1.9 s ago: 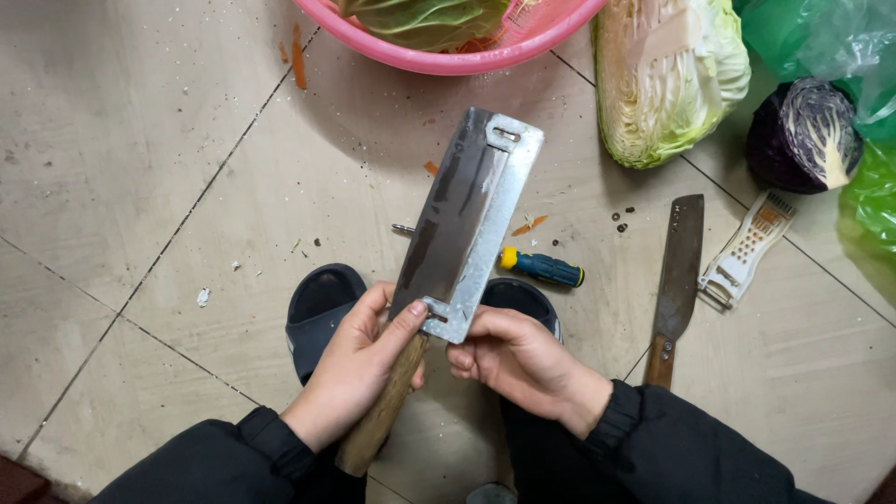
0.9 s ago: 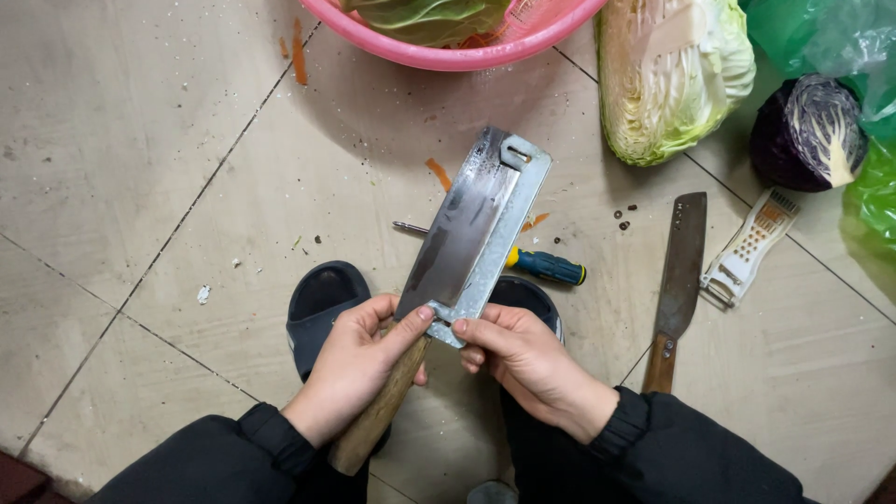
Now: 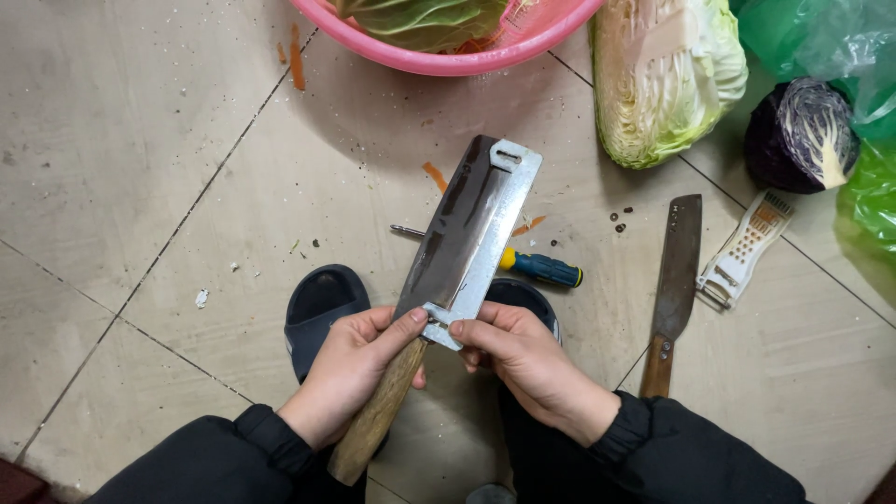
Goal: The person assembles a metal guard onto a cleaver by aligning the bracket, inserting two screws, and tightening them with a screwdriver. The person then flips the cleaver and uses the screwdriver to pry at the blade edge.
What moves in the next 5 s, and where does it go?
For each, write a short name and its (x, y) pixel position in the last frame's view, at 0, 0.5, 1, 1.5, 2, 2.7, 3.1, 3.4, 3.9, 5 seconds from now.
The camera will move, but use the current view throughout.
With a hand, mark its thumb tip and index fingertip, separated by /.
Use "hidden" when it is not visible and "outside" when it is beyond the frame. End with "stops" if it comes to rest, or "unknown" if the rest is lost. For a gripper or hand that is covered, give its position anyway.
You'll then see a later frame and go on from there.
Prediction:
cleaver with wooden handle: (435, 273) (437, 274) (432, 272) (419, 264) (419, 262) (423, 256) (423, 260) (432, 261) (433, 261) (422, 260)
slotted metal blade guard: (494, 245) (493, 247) (487, 238) (469, 234) (468, 231) (472, 225) (475, 228) (487, 230) (488, 230) (475, 232)
small metal washer: (613, 217) (613, 217) (613, 217) (613, 217) (611, 215) (576, 221) (425, 317) (420, 324) (416, 321) hidden
right hand: (459, 329)/(442, 331) (461, 334)/(443, 334) (458, 331)/(444, 328) (566, 244)/(561, 236) (617, 218)/(627, 218) (581, 234)/(583, 231) (440, 325)/(443, 327) (443, 328)/(447, 330) (435, 326)/(442, 322) (586, 285)/(581, 276)

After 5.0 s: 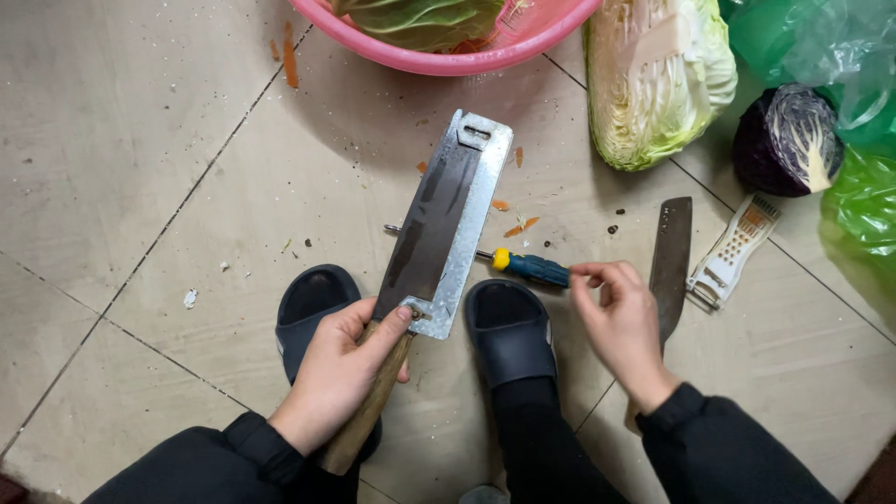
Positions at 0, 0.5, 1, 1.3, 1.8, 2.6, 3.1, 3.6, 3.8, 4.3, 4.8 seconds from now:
small dark nut: (547, 244) (547, 244) (547, 247) (456, 291) (415, 313) stops
left hand: (405, 318)/(418, 325) (404, 315)/(417, 331) (387, 301)/(413, 329) (382, 300)/(411, 328) (383, 301)/(407, 334) (382, 303)/(408, 337) (388, 304)/(411, 330) (399, 316)/(415, 333) stops
right hand: (580, 285)/(575, 276) (562, 253)/(567, 246) (556, 252)/(562, 251) (469, 300)/(471, 288) (426, 325)/(428, 312) (408, 338)/(435, 310) (425, 324)/(427, 313) (428, 327)/(426, 311) (416, 329)/(436, 313) (423, 328)/(426, 313) (423, 328)/(438, 323)

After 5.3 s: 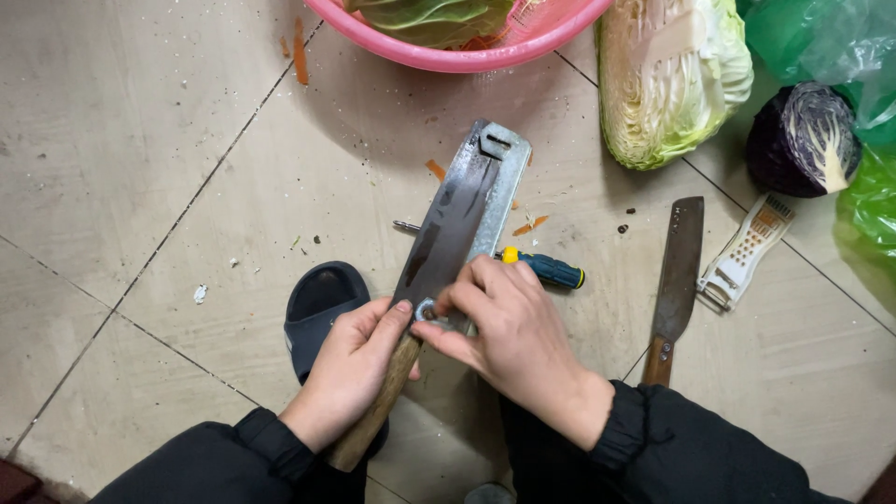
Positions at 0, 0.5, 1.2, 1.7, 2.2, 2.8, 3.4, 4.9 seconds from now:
right hand: (422, 325)/(443, 306) (430, 326)/(429, 298) (474, 298)/(470, 290) (454, 321)/(448, 318) (451, 321)/(444, 317) (452, 320)/(444, 316) (512, 291)/(490, 290) (467, 313)/(468, 328)

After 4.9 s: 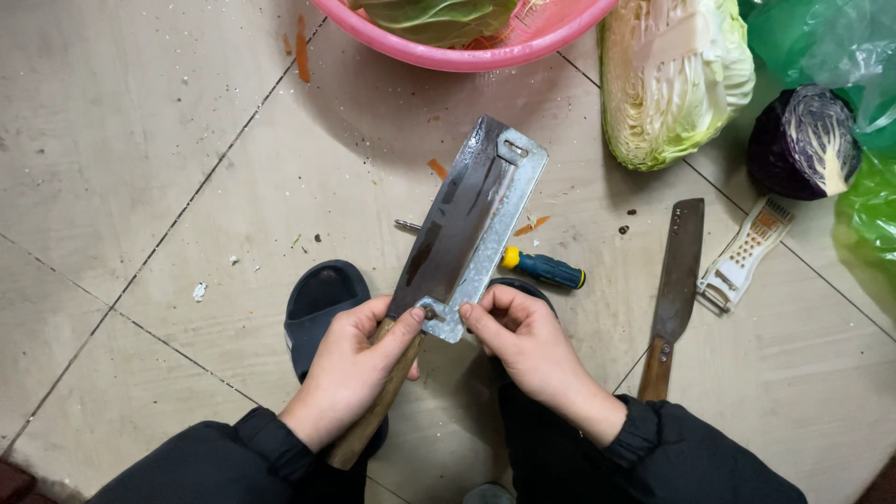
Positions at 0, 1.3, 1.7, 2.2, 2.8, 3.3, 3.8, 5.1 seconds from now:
cleaver with wooden handle: (435, 259) (436, 261) (434, 258) (435, 259) (435, 259) (435, 261) (436, 262) (461, 273)
slotted metal blade guard: (494, 241) (495, 241) (495, 240) (494, 241) (494, 242) (495, 243) (497, 244) (525, 261)
small dark nut: (428, 312) (429, 314) (427, 311) (428, 313) (428, 312) (428, 314) (429, 315) (440, 333)
left hand: (417, 321)/(428, 327) (417, 321)/(430, 329) (416, 319)/(429, 323) (417, 319)/(428, 328) (412, 314)/(428, 331) (414, 315)/(429, 329) (410, 310)/(428, 337) (421, 321)/(436, 354)
right hand: (469, 314)/(470, 329) (470, 316)/(469, 327) (501, 299)/(497, 311) (628, 252)/(633, 250) (662, 246)/(661, 243) (639, 217)/(640, 209) (604, 218)/(604, 213) (556, 189)/(544, 179)

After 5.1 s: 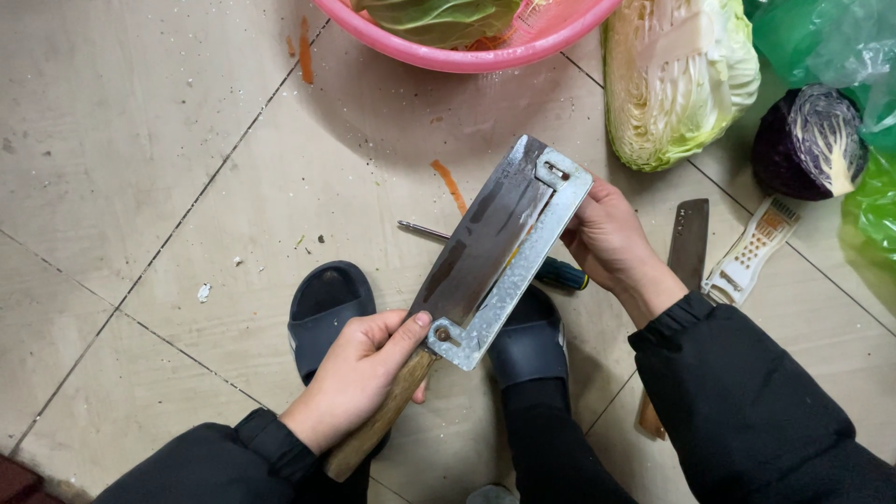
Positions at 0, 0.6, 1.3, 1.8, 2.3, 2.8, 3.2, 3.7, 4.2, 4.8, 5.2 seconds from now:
cleaver with wooden handle: (463, 273) (467, 273) (458, 273) (440, 260) (446, 276) (442, 271) (424, 258) (420, 256) (427, 264) (428, 263) (412, 250)
slotted metal blade guard: (528, 262) (535, 263) (516, 268) (502, 256) (513, 267) (506, 259) (490, 237) (484, 233) (491, 244) (494, 241) (471, 221)
small dark nut: (442, 333) (444, 335) (436, 330) (426, 337) (431, 349) (432, 341) (424, 331) (420, 329) (425, 335) (427, 333) (420, 318)
left hand: (423, 321)/(439, 355) (425, 321)/(443, 353) (418, 322)/(437, 342) (417, 237)/(427, 207) (508, 175)/(512, 183) (493, 162)/(489, 188) (461, 142)/(461, 168) (452, 138)/(451, 168) (462, 149)/(459, 178) (464, 144)/(453, 177) (434, 125)/(428, 161)
right hand: (559, 190)/(547, 180) (563, 189)/(548, 184) (570, 172)/(557, 187) (537, 153)/(530, 180) (550, 168)/(527, 186) (551, 152)/(519, 176) (602, 177)/(562, 178) (617, 224)/(599, 214) (506, 234)/(498, 215) (511, 238)/(496, 209) (470, 287)/(460, 265)

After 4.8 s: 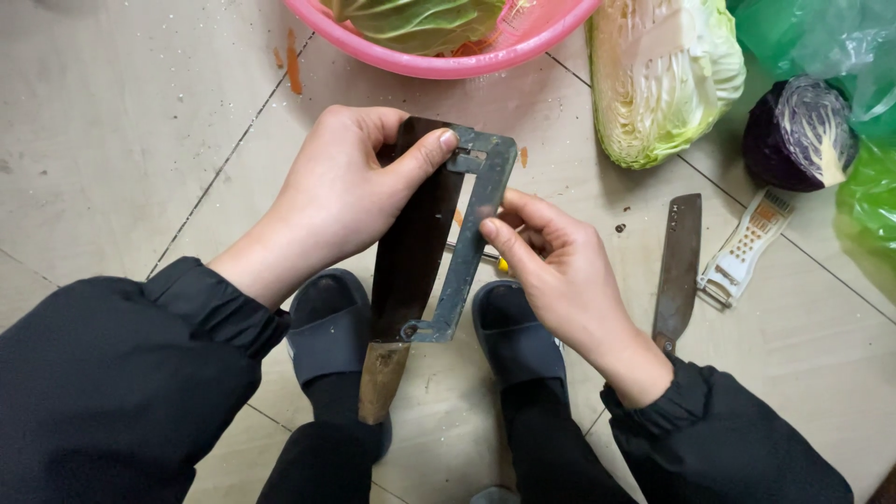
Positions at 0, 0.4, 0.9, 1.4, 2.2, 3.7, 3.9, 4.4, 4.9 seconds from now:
cleaver with wooden handle: (407, 262) (393, 250) (410, 268) (416, 278) (409, 266) (394, 246) (392, 245) (387, 245) (417, 250)
slotted metal blade guard: (473, 238) (452, 220) (469, 219) (471, 226) (467, 223) (448, 217) (444, 214) (439, 214) (477, 222)
small dark nut: (409, 330) (402, 316) (406, 312) (406, 315) (406, 320) (402, 316) (401, 315) (398, 315) (436, 332)
left hand: (438, 143)/(430, 177) (410, 127)/(406, 162) (440, 137)/(439, 146) (451, 152)/(454, 152) (433, 149)/(439, 155) (405, 134)/(411, 149) (400, 131)/(406, 151) (394, 130)/(398, 155) (416, 140)/(433, 139)
right hand: (491, 235)/(477, 208) (455, 286)/(446, 266) (453, 266)/(444, 258) (455, 269)/(444, 269) (452, 271)/(440, 267) (600, 241)/(599, 235) (647, 235)/(648, 230) (624, 238)/(627, 229) (625, 232)/(627, 233)

